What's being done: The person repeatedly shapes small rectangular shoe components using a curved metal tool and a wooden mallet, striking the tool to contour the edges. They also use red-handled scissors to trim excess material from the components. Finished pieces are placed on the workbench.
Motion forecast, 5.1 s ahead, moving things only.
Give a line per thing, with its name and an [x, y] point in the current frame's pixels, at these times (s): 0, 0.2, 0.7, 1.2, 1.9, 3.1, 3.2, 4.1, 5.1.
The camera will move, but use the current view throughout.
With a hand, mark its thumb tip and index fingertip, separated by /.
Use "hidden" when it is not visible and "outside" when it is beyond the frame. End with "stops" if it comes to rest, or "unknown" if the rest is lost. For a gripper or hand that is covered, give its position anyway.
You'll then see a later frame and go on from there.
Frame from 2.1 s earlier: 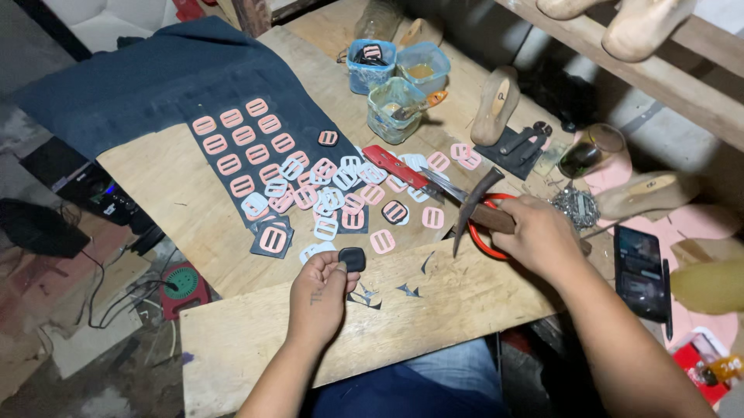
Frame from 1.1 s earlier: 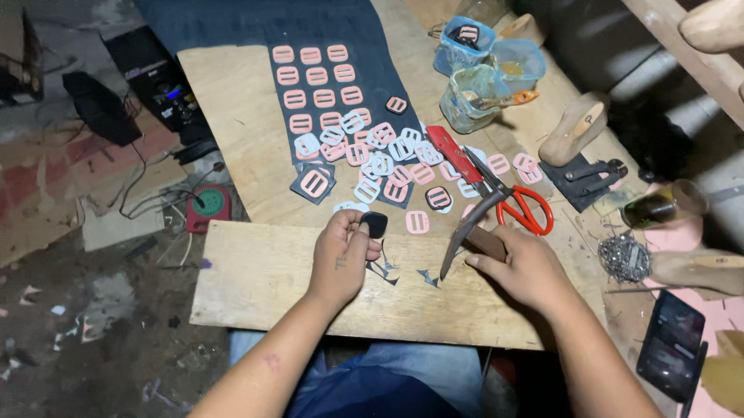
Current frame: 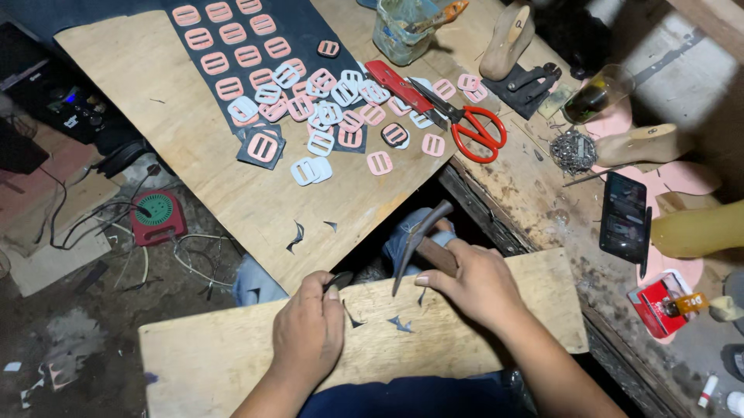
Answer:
cobbler's hammer with wooden handle: [435, 254] [405, 261] [391, 252] [480, 278] [472, 263] [453, 270] [470, 258] [451, 271] [464, 261]
long plywood board: [372, 337] [344, 353] [340, 337] [335, 322] stops
black-covered buckle piece: [341, 280] [316, 301] [292, 295] [410, 283] [417, 267] [417, 266] [417, 266] [422, 267] [424, 267]
left hand: [332, 292]/[327, 278] [310, 315]/[303, 302] [294, 303]/[288, 300] [402, 298]/[404, 278] [409, 282]/[412, 272] [414, 283]/[417, 273] [414, 285]/[417, 276] [420, 285]/[420, 277] [426, 288]/[419, 279]
right hand: [421, 280]/[443, 256] [390, 288]/[422, 275] [378, 270]/[385, 248] [477, 291]/[474, 273] [476, 285]/[476, 251] [456, 295]/[455, 260] [469, 275]/[472, 248] [455, 293]/[458, 258] [464, 282]/[465, 250]

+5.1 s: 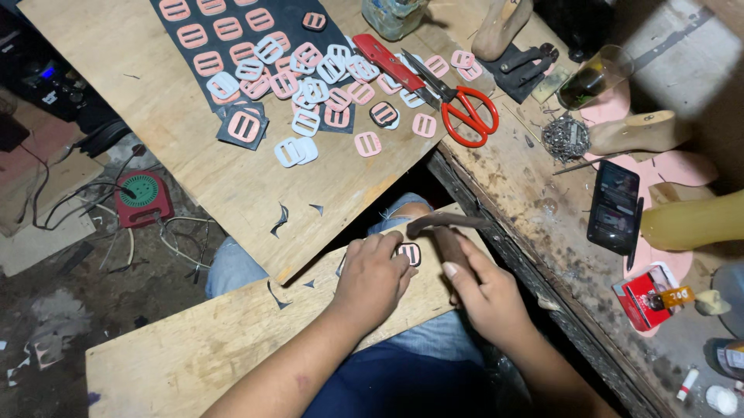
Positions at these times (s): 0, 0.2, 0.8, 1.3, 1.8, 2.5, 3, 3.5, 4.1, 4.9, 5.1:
cobbler's hammer with wooden handle: [451, 248] [474, 269] [469, 283] [454, 260] [478, 250] [504, 226] [478, 240] [456, 251] [437, 253] [475, 267] [436, 242]
black-covered buckle piece: [409, 254] [403, 251] [387, 243] [374, 235] [378, 228] [354, 223] [362, 224] [365, 221] [373, 215] [356, 207] [361, 177]
left hand: [411, 276]/[404, 266] [405, 251]/[404, 242] [380, 250]/[377, 233] [374, 233]/[381, 239] [378, 225]/[386, 230] [380, 228]/[373, 219] [366, 223]/[358, 211] [365, 215]/[354, 208] [339, 215]/[356, 200] [346, 209]/[347, 207] [355, 177]/[352, 173]
right hand: [450, 270]/[452, 238] [470, 267]/[467, 245] [456, 277]/[449, 267] [447, 268]/[438, 247] [469, 269]/[465, 239] [500, 245]/[481, 220] [478, 260]/[463, 229] [452, 269]/[442, 247] [423, 246]/[420, 221] [456, 270]/[473, 256] [426, 256]/[438, 238]

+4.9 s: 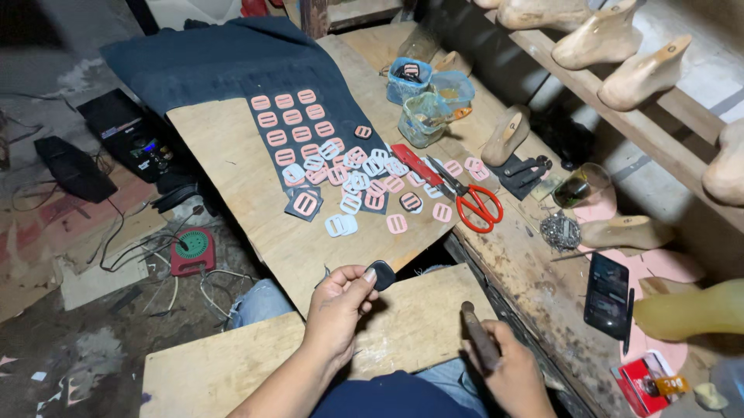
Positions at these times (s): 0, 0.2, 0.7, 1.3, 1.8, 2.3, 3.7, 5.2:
cobbler's hammer with wooden handle: [480, 339] [446, 299] [436, 285] [435, 290] [389, 261] [398, 271] stops
red-handled scissors: [465, 194] [465, 194] [465, 194] [465, 194] [465, 194] [461, 193] [406, 315] [420, 335]
black-covered buckle piece: [379, 275] [385, 249] [407, 198] stops
pink buckle on dark fabric square: [305, 204] [305, 204] [305, 204] [299, 209] [294, 244] [314, 278] [367, 270] [371, 289]
left hand: [371, 276]/[371, 275] [380, 250]/[377, 246] [388, 225]/[394, 212] [312, 220]/[287, 199] [298, 244]/[293, 242] [320, 280]/[317, 271] [372, 275]/[371, 261] [380, 296]/[373, 272]
right hand: [465, 344]/[481, 331] [437, 327]/[449, 311] [430, 330]/[440, 312] [435, 327]/[443, 311] [381, 309]/[388, 284] [467, 211]/[469, 200] [403, 333]/[391, 319] [417, 357]/[407, 344]

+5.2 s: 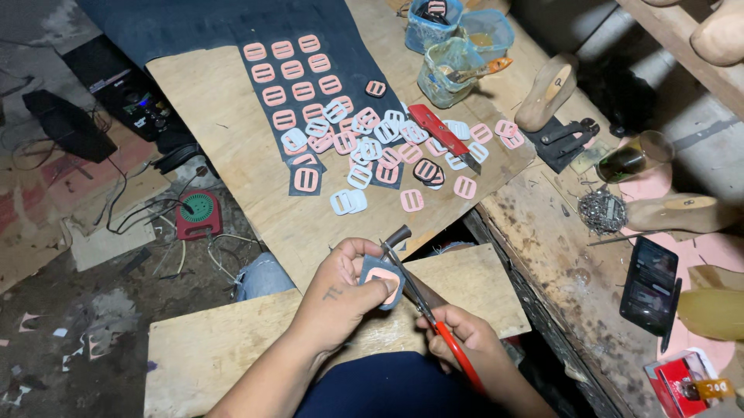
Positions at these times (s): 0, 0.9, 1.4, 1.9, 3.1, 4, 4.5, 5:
cobbler's hammer with wooden handle: [423, 294] [423, 294] [423, 294] [423, 294] [423, 294] [423, 294] [428, 309] [563, 393]
red-handled scissors: [434, 322] [437, 321] [433, 315] [454, 327] [441, 320] [534, 206] [535, 213] [535, 213]
pink buckle on dark fabric square: [381, 283] [377, 264] [382, 278] [383, 288] [392, 290] [371, 285] [376, 290] [427, 290]
left hand: [391, 282]/[385, 253] [379, 266]/[388, 258] [389, 274]/[397, 268] [391, 292]/[398, 292] [402, 296]/[408, 294] [371, 283]/[376, 277] [370, 293]/[376, 276] [422, 293]/[425, 285]
right hand: [429, 341]/[419, 326] [432, 338]/[425, 328] [431, 331]/[421, 324] [458, 352]/[450, 343] [440, 346]/[429, 325] [535, 224]/[556, 215] [423, 331]/[438, 296] [535, 360]/[559, 335]

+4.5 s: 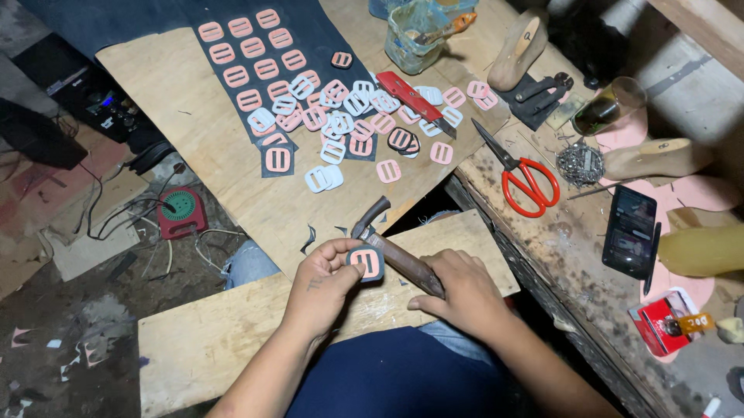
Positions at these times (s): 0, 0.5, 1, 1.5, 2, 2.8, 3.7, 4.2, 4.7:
cobbler's hammer with wooden handle: [401, 260] [511, 292] [500, 291] [494, 182] [506, 200] [484, 187] [491, 181] [493, 185] [504, 192]
pink buckle on dark fabric square: [365, 264] [416, 260] [436, 244] [455, 242] [452, 248] [454, 249] [451, 249] stops
left hand: [360, 268]/[363, 250] [412, 263]/[414, 256] [428, 245]/[428, 238] [447, 238]/[443, 232] [446, 241]/[440, 235] [443, 240]/[435, 240] [442, 243]/[440, 242] [439, 237]/[438, 240] [439, 236]/[435, 237]
right hand: [415, 299]/[427, 264] [523, 312]/[545, 285] [468, 293]/[480, 279] [478, 219]/[502, 202] [484, 247]/[503, 236] [477, 237]/[496, 229] [478, 234]/[496, 227] [479, 239]/[497, 234] [481, 245]/[497, 243]

